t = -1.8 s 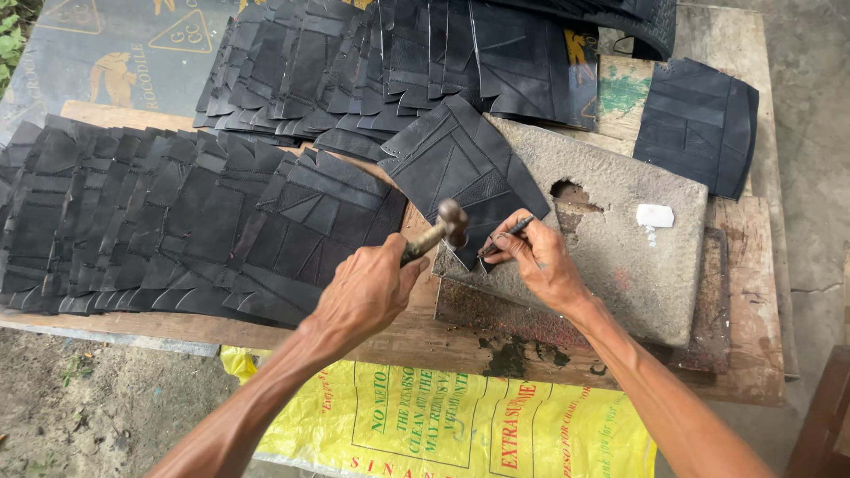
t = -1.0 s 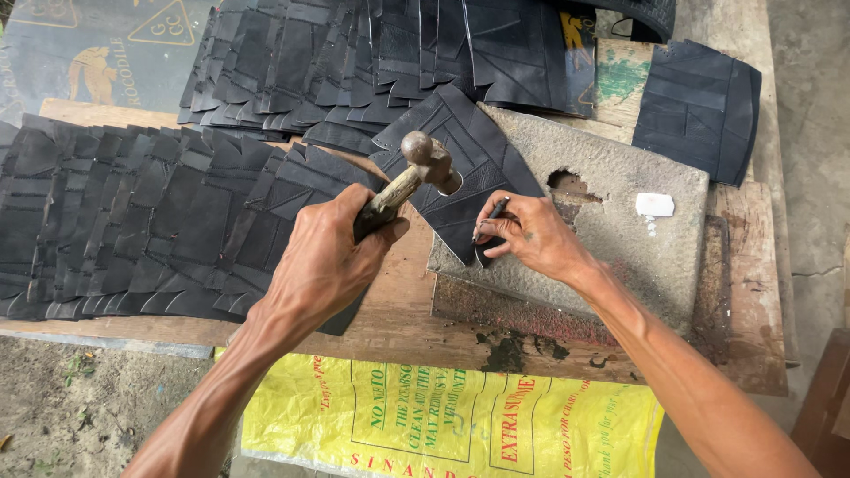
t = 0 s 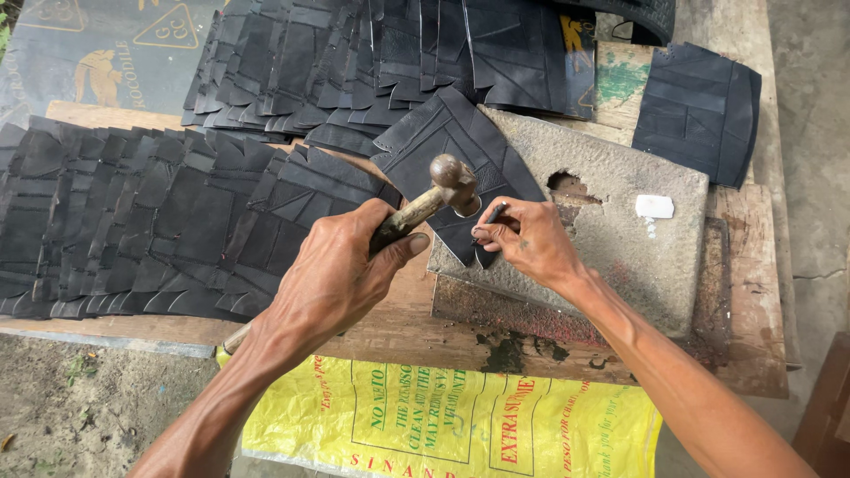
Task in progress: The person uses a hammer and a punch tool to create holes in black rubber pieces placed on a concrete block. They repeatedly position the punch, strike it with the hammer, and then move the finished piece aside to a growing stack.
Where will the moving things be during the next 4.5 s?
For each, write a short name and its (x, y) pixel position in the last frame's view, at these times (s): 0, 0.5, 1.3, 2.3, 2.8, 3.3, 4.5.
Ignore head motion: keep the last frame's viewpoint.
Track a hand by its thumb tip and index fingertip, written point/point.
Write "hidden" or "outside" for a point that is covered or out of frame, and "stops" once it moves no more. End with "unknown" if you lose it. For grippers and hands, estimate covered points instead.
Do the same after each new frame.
ball-peen hammer with wooden handle: (375, 242) (374, 249) (392, 267) (369, 242) (361, 243) (369, 242) (445, 232)
left hand: (422, 240)/(378, 253) (425, 248)/(380, 263) (450, 242)/(428, 243) (405, 239)/(383, 252) (399, 241)/(374, 257) (406, 242)/(381, 254) (485, 249)/(466, 217)

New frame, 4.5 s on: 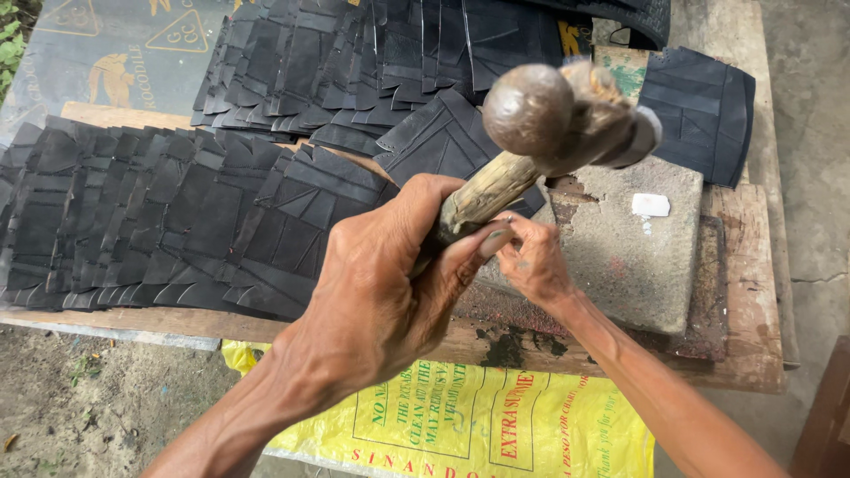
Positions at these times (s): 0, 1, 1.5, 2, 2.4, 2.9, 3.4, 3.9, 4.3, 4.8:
ball-peen hammer with wooden handle: (445, 228) (407, 254) (429, 241) (375, 274) (369, 244) (371, 247) (445, 250) (375, 281) (367, 242) (374, 246)
thin metal punch: hidden (492, 233) (499, 229) (505, 224) (497, 228) (493, 233) (502, 228) (512, 224) (506, 226) (505, 227)
left hand: (484, 245)/(466, 214) (448, 256)/(439, 233) (471, 239)/(445, 230) (412, 261)/(390, 271) (402, 244)/(381, 257) (405, 248)/(382, 258) (468, 250)/(452, 231) (410, 269)/(390, 279) (394, 245)/(376, 256) (402, 251)/(382, 257)
right hand: (490, 236)/(485, 231) (489, 232)/(483, 232) (484, 236)/(484, 239) (492, 226)/(489, 229) (489, 231)/(483, 236) (485, 234)/(478, 238) (486, 242)/(493, 252) (499, 225)/(494, 229) stops

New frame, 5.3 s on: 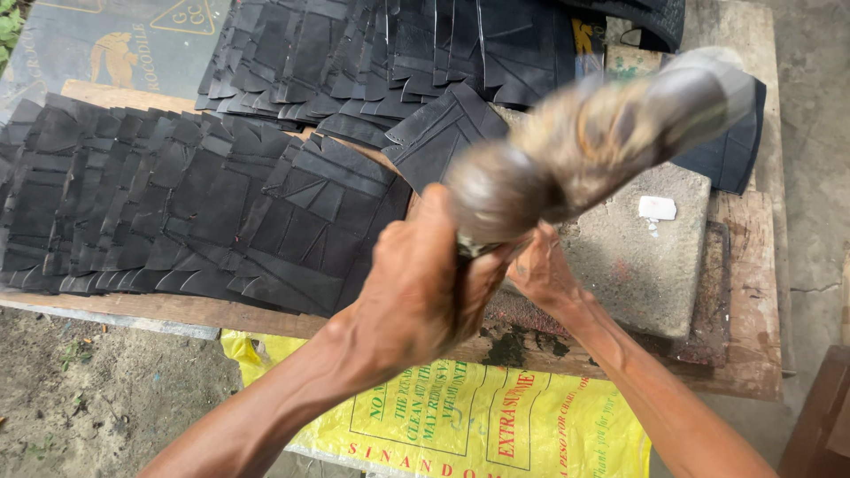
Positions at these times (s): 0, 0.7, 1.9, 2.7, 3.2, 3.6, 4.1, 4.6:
ball-peen hammer with wooden handle: (471, 232) (381, 293) (385, 255) (424, 210) (403, 266) (401, 265) (419, 253) (418, 259)
thin metal punch: (514, 232) (519, 241) (499, 240) (498, 237) (514, 232) (512, 232) (499, 236) (501, 240)
left hand: (506, 231)/(481, 213) (417, 277)/(400, 278) (420, 262)/(396, 260) (471, 221)/(450, 188) (444, 265)/(414, 270) (442, 265)/(408, 268) (463, 257)/(435, 248) (459, 258)/(432, 257)
right hand: (502, 231)/(499, 224) (510, 241)/(506, 243) (490, 241)/(494, 243) (492, 241)/(490, 225) (508, 230)/(502, 233) stops

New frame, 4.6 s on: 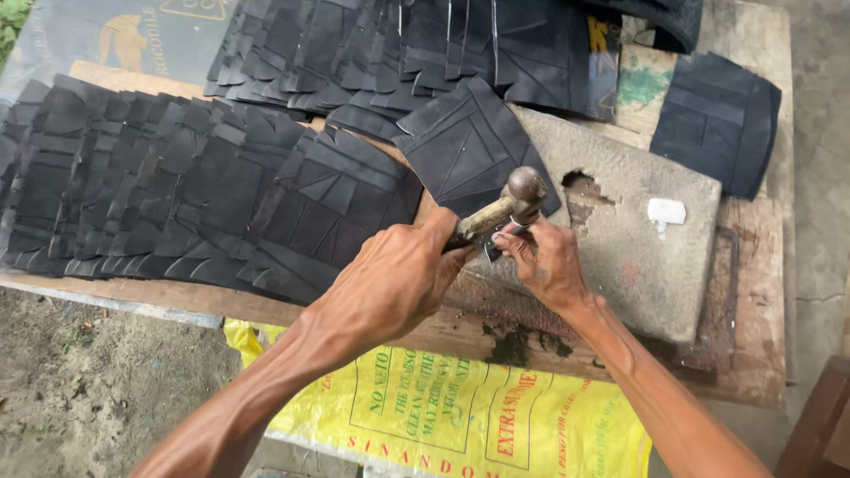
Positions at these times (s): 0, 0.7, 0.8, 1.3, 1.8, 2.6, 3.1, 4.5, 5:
ball-peen hammer with wooden handle: (425, 252) (421, 242) (441, 231) (393, 255) (349, 302) (363, 292) (342, 318) stops
thin metal punch: (506, 236) (512, 230) (506, 231) (513, 228) (599, 205) (791, 159) (717, 193) (720, 227) (717, 224)
black rubber piece with triangular grooves: (475, 154) (475, 154) (475, 154) (475, 154) (480, 178) (739, 118) (731, 123) stops
black rubber piece with rectangular grooves: (340, 204) (340, 204) (340, 204) (340, 204) (340, 204) (340, 204) (340, 204) (475, 198) (466, 202)
left hand: (466, 252)/(438, 251) (465, 242)/(447, 219) (484, 236)/(465, 207) (422, 259)/(403, 255) (368, 306)/(357, 279) (359, 297)/(348, 276) (364, 266)/(343, 232) (454, 226)/(444, 195) (442, 240)/(436, 216)
right hand: (508, 235)/(506, 235) (500, 231)/(499, 236) (507, 232)/(501, 228) (510, 222)/(513, 232) (509, 229)/(549, 187) (770, 147)/(791, 140) (713, 195)/(701, 184) (713, 225)/(718, 220) (711, 221)/(719, 218)

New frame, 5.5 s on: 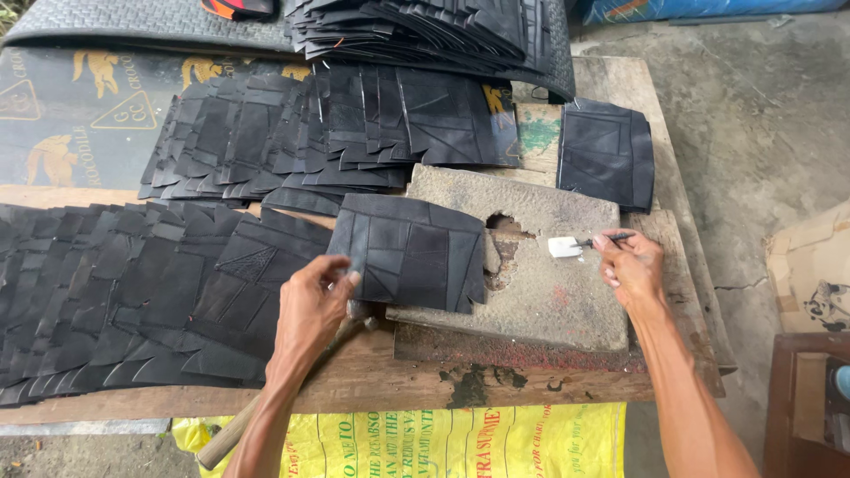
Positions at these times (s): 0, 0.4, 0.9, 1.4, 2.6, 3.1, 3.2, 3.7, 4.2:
ball-peen hammer with wooden handle: (292, 385) (292, 385) (292, 385) (292, 385) (292, 385) (292, 385) (275, 378) (275, 346) (272, 332)
thin metal punch: (602, 240) (598, 242) (537, 254) (464, 274) (456, 272) (435, 282) (433, 281) (431, 282) (426, 284)
black rubber piece with rectangular grooves: (409, 252) (405, 253) (397, 216) (409, 229) (409, 230) (414, 221) stops
left hand: (356, 279)/(347, 264) (361, 257)/(345, 245) (393, 272)/(382, 258) (387, 288)/(383, 272) (397, 304)/(387, 300) (378, 309)/(361, 300) (353, 324)/(333, 308) (331, 327)/(313, 328) (359, 304)/(343, 303)
right hand: (602, 242)/(602, 237) (597, 236)/(601, 233) (523, 260)/(532, 245) (458, 279)/(459, 271) (450, 268)/(447, 271) (428, 280)/(427, 284) (429, 279)/(426, 283) (425, 280)/(424, 284) (417, 287)/(421, 290)

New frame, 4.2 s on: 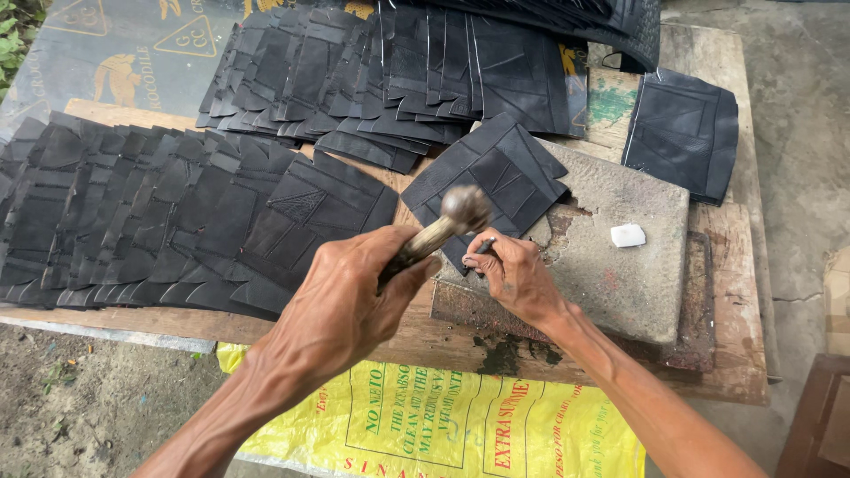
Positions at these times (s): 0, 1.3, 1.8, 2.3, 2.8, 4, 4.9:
ball-peen hammer with wooden handle: (379, 276) (379, 272) (380, 272) (387, 273) (387, 273) (391, 269) (410, 259)
thin metal punch: (478, 255) (485, 251) (480, 250) (480, 252) (479, 254) (492, 242) (478, 251)
left hand: (431, 263)/(412, 261) (431, 266)/(404, 273) (434, 267)/(410, 267) (440, 268)/(410, 270) (440, 270)/(407, 275) (440, 266)/(418, 265) (459, 257)/(438, 243)
right hand: (469, 256)/(471, 260) (476, 246)/(476, 249) (474, 246)/(474, 249) (479, 244)/(473, 238) (481, 242)/(474, 238) (482, 238)/(474, 232) (477, 246)/(477, 250)

